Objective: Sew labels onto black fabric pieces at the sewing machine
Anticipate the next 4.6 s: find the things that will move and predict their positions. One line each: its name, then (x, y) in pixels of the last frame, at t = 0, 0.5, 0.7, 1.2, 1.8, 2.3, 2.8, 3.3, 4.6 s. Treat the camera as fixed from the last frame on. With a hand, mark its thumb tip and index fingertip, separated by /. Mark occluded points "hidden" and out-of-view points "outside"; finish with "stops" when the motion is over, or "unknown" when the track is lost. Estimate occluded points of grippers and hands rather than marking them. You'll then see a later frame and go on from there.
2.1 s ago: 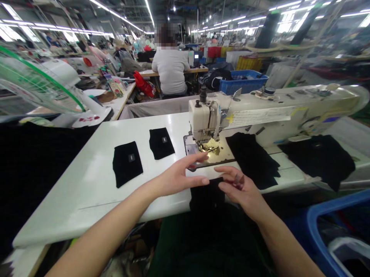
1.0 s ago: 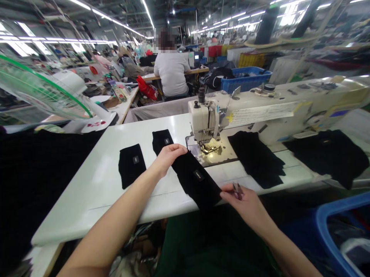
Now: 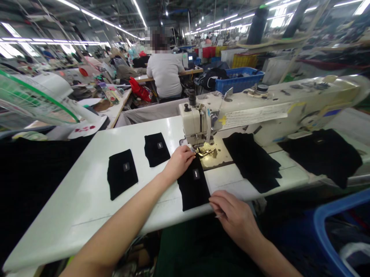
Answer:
black fabric piece with label: (157, 149) (157, 149) (157, 149) (157, 149) (157, 149) (157, 149) (157, 149) (157, 149) (129, 151)
black fabric piece with label: (193, 182) (194, 180) (193, 180) (195, 179) (191, 169) (189, 159) (186, 151) (182, 143) (156, 140)
small metal thread snips: (223, 207) (217, 213) (215, 211) (216, 213) (214, 201) (210, 187) (222, 187) (257, 176) (265, 162)
left hand: (194, 156)/(196, 156) (194, 156)/(196, 155) (194, 156)/(196, 155) (195, 172)/(200, 170) (203, 204)/(207, 197) (200, 188)/(204, 181) (197, 175)/(201, 169) (195, 163)/(197, 160) (165, 160)/(168, 152)
right hand: (217, 204)/(209, 203) (219, 204)/(209, 203) (218, 203)/(209, 203) (220, 206)/(208, 201) (218, 199)/(207, 194) (212, 182)/(204, 180) (229, 185)/(214, 177) (250, 171)/(250, 166) (264, 160)/(261, 162)

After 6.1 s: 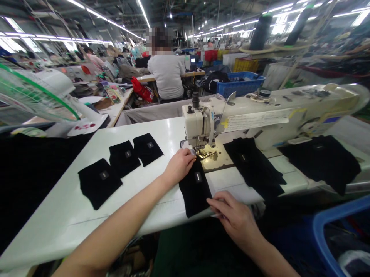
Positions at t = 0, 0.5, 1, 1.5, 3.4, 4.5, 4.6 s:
black fabric piece with label: (195, 185) (194, 182) (194, 181) (192, 174) (179, 142) (147, 146) (147, 146)
small metal thread snips: (219, 215) (217, 211) (212, 205) (217, 215) hidden (264, 182) (263, 181)
left hand: (194, 159)/(196, 160) (194, 157)/(195, 157) (194, 157)/(195, 156) (203, 203)/(207, 199) (193, 160)/(196, 157) (170, 169)/(174, 165) (189, 179)/(195, 178)

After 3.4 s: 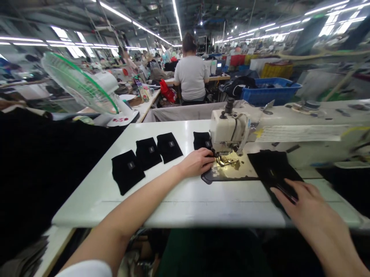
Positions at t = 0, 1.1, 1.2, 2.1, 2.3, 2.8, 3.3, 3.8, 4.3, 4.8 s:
black fabric piece with label: (203, 144) (171, 143) stops
black fabric piece with label: (275, 175) (279, 178) (279, 177) (269, 182) (266, 211) (240, 193) (213, 197) (215, 188) stops
small metal thread snips: hidden (297, 205) (296, 203) (275, 221) (328, 209) (297, 191) (240, 229) (239, 225) (236, 220) (236, 222)
left hand: (215, 164)/(217, 161) (192, 169)/(196, 166) (212, 183)/(217, 182) (266, 186)/(267, 170) (257, 213)/(275, 195) (217, 176)/(210, 174) (215, 165)/(215, 166) (216, 163)/(218, 164) stops

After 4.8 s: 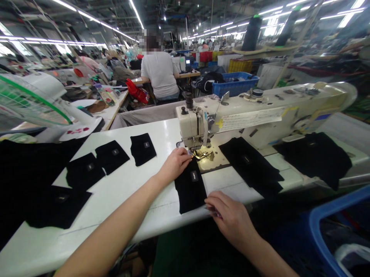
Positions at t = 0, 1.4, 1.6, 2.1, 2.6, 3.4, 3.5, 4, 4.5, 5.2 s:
black fabric piece with label: (190, 184) (191, 183) (189, 177) (188, 172) (185, 161) (180, 149) (180, 148) (175, 144) (175, 142) (155, 147)
small metal thread snips: (213, 212) (213, 210) (216, 216) (213, 207) (207, 190) (198, 171) (198, 171) (205, 180) (214, 188) (260, 177)
left hand: (191, 159)/(194, 159) (193, 174)/(199, 170) (201, 197)/(204, 187) (199, 191)/(203, 184) (195, 178)/(199, 172) (194, 171)/(197, 169) (194, 168)/(196, 167) (192, 162)/(195, 159) (186, 158)/(190, 152) (175, 174)/(182, 171)
right hand: (217, 209)/(205, 205) (218, 209)/(206, 205) (218, 210)/(207, 206) (217, 205)/(206, 202) (209, 188)/(202, 187) (202, 171)/(195, 168) (203, 172)/(196, 168) (207, 177)/(200, 173) (212, 182)/(206, 179) (251, 175)/(249, 175)

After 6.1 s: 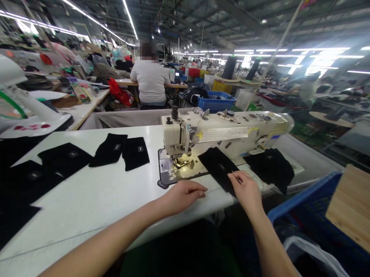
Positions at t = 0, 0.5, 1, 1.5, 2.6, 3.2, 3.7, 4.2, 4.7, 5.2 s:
black fabric piece with label: (221, 168) (204, 177) (199, 202) (179, 194) (169, 194) (169, 194) (169, 193) (168, 184) (167, 176) (165, 164)
small metal thread snips: (238, 179) (222, 201) (232, 174) (216, 194) (188, 215) (189, 215) (186, 211) (191, 221) (186, 206) (181, 187)
left hand: (204, 193)/(209, 192) (209, 180)/(205, 177) (190, 205)/(189, 201) (166, 169)/(165, 172) (173, 167)/(174, 169) (172, 167)/(174, 168) (171, 166)/(174, 166) (177, 221)/(184, 212) (178, 208)/(182, 201) (174, 189)/(179, 184)
right hand: (232, 173)/(232, 181) (210, 192)/(208, 195) (214, 174)/(216, 180) (205, 194)/(206, 193) (193, 214)/(182, 210) (193, 213)/(182, 210) (192, 211)/(182, 209) (192, 217)/(182, 207) (187, 203)/(181, 199) (184, 187)/(178, 183)

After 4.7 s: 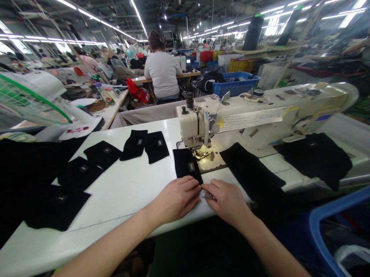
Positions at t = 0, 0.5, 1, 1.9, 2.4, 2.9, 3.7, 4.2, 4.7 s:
black fabric piece with label: (156, 146) (156, 146) (156, 146) (156, 146) (139, 144) (142, 145) stops
black fabric piece with label: (187, 167) (184, 155) (179, 146) (178, 143) (160, 146) (162, 148) stops
black fabric piece with label: (251, 172) (251, 172) (251, 172) (247, 164) (260, 166) (191, 199) (190, 191) (190, 186) (190, 185)
small metal thread snips: (209, 197) (202, 178) (204, 178) (236, 168) (282, 178) (225, 200) (221, 216) (216, 213) (214, 211)
left hand: (200, 199)/(204, 192) (195, 180)/(199, 175) (191, 165)/(195, 162) (187, 163)/(190, 154) (170, 171)/(174, 159) (192, 174)/(189, 177) (191, 160)/(191, 160) stops
right hand: (209, 194)/(203, 190) (204, 178)/(198, 173) (206, 178)/(199, 172) (232, 166)/(232, 166) (260, 168)/(257, 161) (211, 200)/(210, 196) (211, 213)/(205, 209) (218, 209)/(206, 209) (216, 210)/(207, 209)

